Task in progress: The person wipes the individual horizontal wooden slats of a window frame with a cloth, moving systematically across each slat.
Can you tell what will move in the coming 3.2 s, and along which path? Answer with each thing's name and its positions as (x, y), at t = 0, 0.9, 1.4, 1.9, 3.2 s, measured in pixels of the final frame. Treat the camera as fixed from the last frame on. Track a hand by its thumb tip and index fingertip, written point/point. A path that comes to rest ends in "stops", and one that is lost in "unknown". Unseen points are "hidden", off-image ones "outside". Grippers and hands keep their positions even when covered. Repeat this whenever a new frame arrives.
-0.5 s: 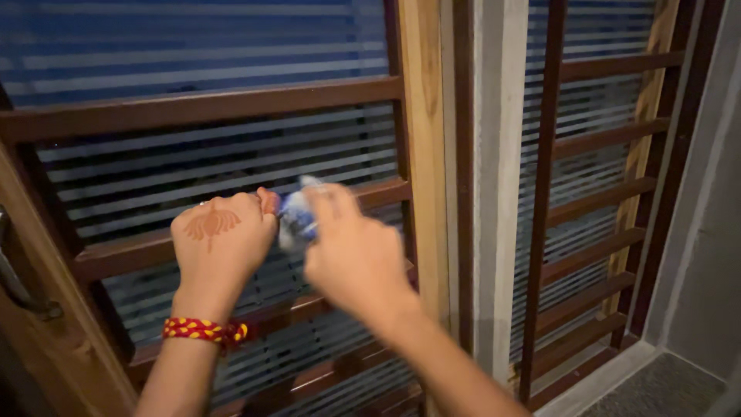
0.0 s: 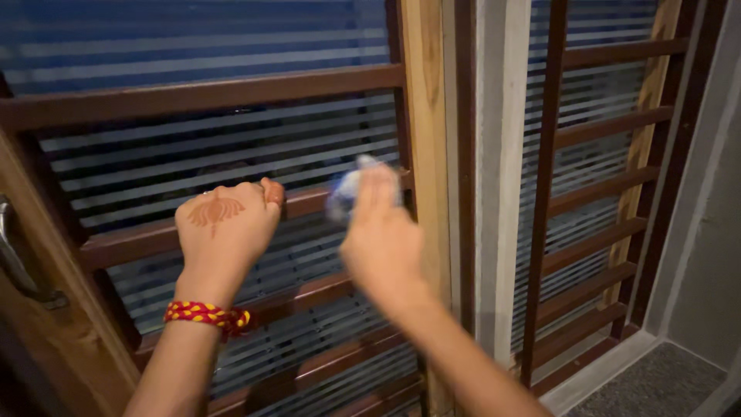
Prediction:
blue and white cloth: (353, 190) (308, 205) (296, 207) (289, 203) (287, 209)
left hand: (269, 179)/(259, 211) (268, 179)/(254, 215) (276, 195)/(260, 217) (272, 187)/(257, 208) (252, 185)/(241, 199)
right hand: (366, 219)/(377, 165) (331, 235)/(329, 173) (281, 165)/(300, 188) (283, 160)/(299, 178) (288, 206)/(268, 167)

